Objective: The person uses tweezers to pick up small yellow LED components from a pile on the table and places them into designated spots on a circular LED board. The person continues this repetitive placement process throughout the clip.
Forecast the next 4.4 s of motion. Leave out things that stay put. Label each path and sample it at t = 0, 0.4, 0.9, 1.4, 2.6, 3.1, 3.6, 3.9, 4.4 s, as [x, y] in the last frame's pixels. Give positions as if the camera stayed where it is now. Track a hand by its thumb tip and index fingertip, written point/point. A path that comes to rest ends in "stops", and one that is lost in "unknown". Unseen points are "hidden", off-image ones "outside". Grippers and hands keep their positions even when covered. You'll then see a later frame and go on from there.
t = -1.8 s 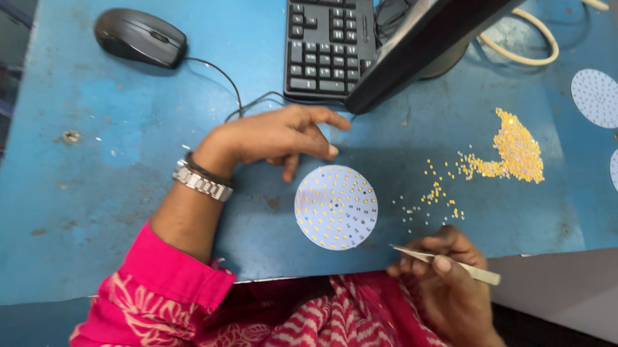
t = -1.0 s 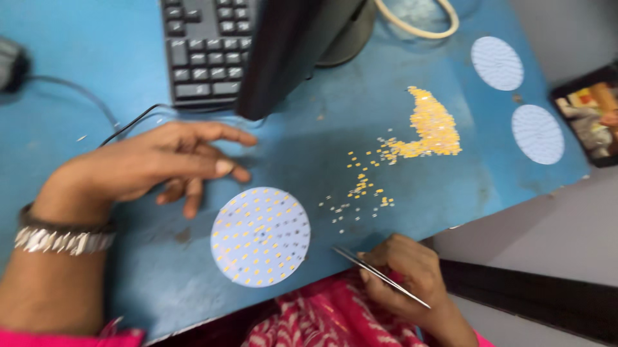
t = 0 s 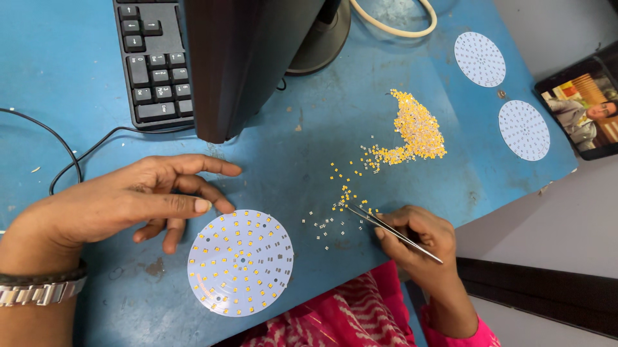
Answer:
metal tweezers: [396, 234] [403, 237] [392, 236] [377, 267] [393, 237] [398, 234] [395, 232] [390, 247] [345, 277]
small yellow LED chip: hidden hidden [342, 207] [321, 241] hidden hidden hidden hidden hidden
small yellow LED chip: hidden hidden hidden hidden hidden hidden [348, 199] [337, 215] [285, 256]
left hand: [207, 203]/[243, 170] [209, 203]/[244, 170] [210, 202]/[245, 169] [217, 200]/[251, 164] [213, 202]/[245, 169] [214, 202]/[246, 170] [218, 201]/[247, 169] [225, 200]/[254, 162] [228, 195]/[258, 160]
right hand: [378, 229]/[385, 223] [383, 230]/[388, 227] [373, 230]/[381, 226] [356, 257]/[368, 261] [378, 228]/[387, 227] [382, 222]/[392, 220] [380, 222]/[391, 223] [369, 235]/[380, 237] [323, 274]/[333, 265]

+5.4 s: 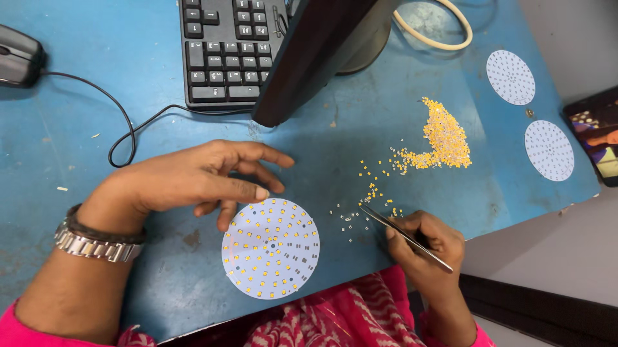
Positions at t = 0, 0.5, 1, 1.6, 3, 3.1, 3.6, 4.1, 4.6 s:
metal tweezers: [407, 238] [403, 238] [408, 244] [404, 245] [349, 283] [346, 290] [346, 288] [412, 234] [416, 237]
small yellow LED chip: [360, 204] [359, 204] [359, 213] [359, 210] [295, 252] [294, 253] hidden hidden hidden
left hand: [259, 197]/[295, 163] [251, 191]/[281, 159] [261, 192]/[285, 160] [258, 195]/[283, 163] [266, 186]/[293, 156] [265, 187]/[293, 155] [265, 189]/[288, 155] [252, 193]/[276, 163] [258, 195]/[281, 162]
right hand: [390, 227]/[398, 224] [385, 226]/[392, 222] [390, 232]/[397, 233] [390, 234]/[401, 236] [327, 273]/[337, 269] [325, 281]/[337, 275] [327, 279]/[340, 276] [398, 222]/[406, 221] [398, 225]/[406, 224]

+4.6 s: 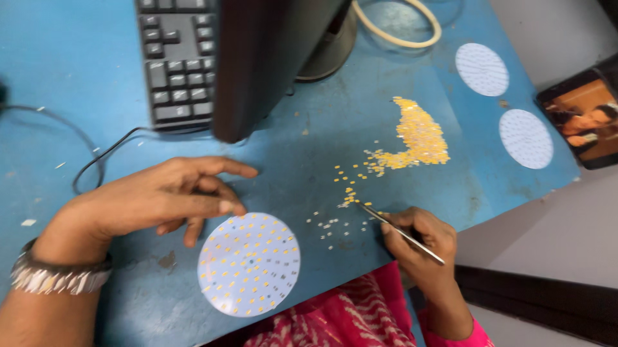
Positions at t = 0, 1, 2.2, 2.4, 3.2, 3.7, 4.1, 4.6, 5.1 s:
metal tweezers: [403, 234] [339, 249] [391, 233] [358, 259] [402, 198] [394, 199] [392, 198] [363, 247] [355, 256]
small yellow LED chip: [360, 204] [283, 252] hidden hidden hidden hidden hidden hidden hidden
small yellow LED chip: hidden hidden [332, 215] [300, 253] hidden hidden hidden hidden hidden
small yellow LED chip: hidden hidden hidden hidden hidden hidden [351, 173] [306, 243] [300, 256]
right hand: [385, 223]/[392, 222] [325, 259]/[324, 248] [368, 226]/[374, 225] [339, 262]/[347, 254] [385, 190]/[387, 186] [378, 193]/[383, 187] [377, 192]/[382, 186] [347, 250]/[351, 242] [339, 263]/[344, 252]

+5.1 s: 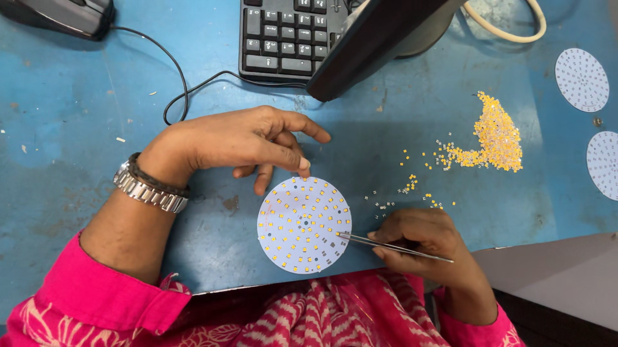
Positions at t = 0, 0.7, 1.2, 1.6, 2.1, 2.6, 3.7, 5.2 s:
metal tweezers: [396, 248] [443, 203] [436, 203] [442, 203] [436, 203] [409, 252] [449, 195] [401, 277]
small yellow LED chip: hidden [394, 171] [394, 171] [394, 171] [392, 171] [350, 233] hidden hidden
right hand: [377, 251]/[384, 241] [427, 197]/[433, 191] [418, 198]/[425, 188] [425, 194]/[431, 189] [418, 197]/[425, 187] [387, 251]/[397, 243] [431, 188]/[435, 183] [380, 270]/[387, 262]

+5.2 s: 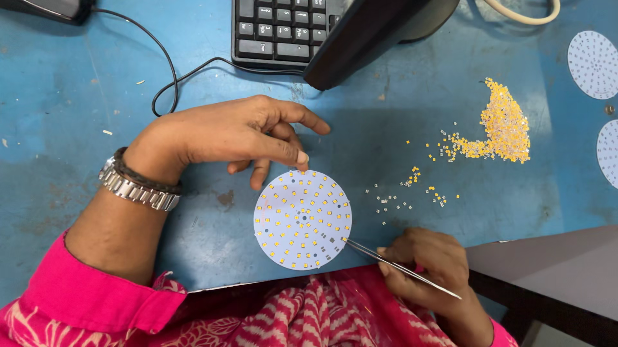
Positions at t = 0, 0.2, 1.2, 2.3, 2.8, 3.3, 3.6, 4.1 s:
metal tweezers: [403, 269] [400, 268] [444, 220] [388, 273] [449, 223] [446, 219] [445, 218] [374, 271]
small yellow LED chip: hidden hidden [400, 183] [334, 237] hidden hidden hidden hidden
small yellow LED chip: hidden hidden hidden hidden hidden [405, 177] [406, 176] [324, 231]
left hand: [301, 161]/[328, 131] [301, 161]/[325, 130] [291, 164]/[313, 135] [299, 158]/[329, 129] [304, 166]/[326, 132] [293, 167]/[314, 136] [297, 166]/[318, 134] [300, 156]/[324, 130]
right hand: [381, 262]/[389, 254] [378, 262]/[386, 253] [428, 211]/[435, 203] [366, 257]/[379, 258] [433, 209]/[437, 208] [430, 206]/[439, 206] [430, 206]/[438, 205] [354, 259]/[364, 254]

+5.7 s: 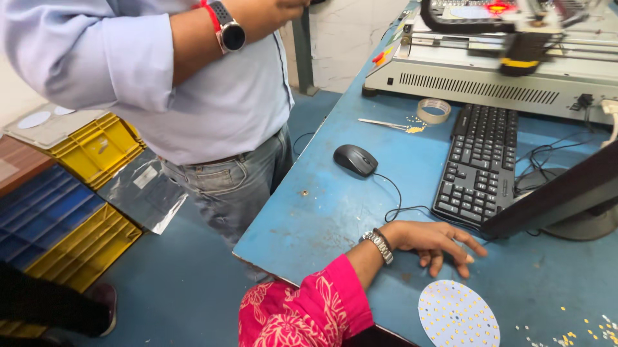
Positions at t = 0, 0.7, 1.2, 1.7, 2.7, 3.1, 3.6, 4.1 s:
left hand: [466, 261]/[482, 256] [453, 257]/[471, 250] [455, 266]/[472, 260] [424, 277]/[447, 276] [424, 288]/[449, 283] [449, 291]/[471, 287] [464, 293]/[486, 288] [462, 292]/[481, 286]

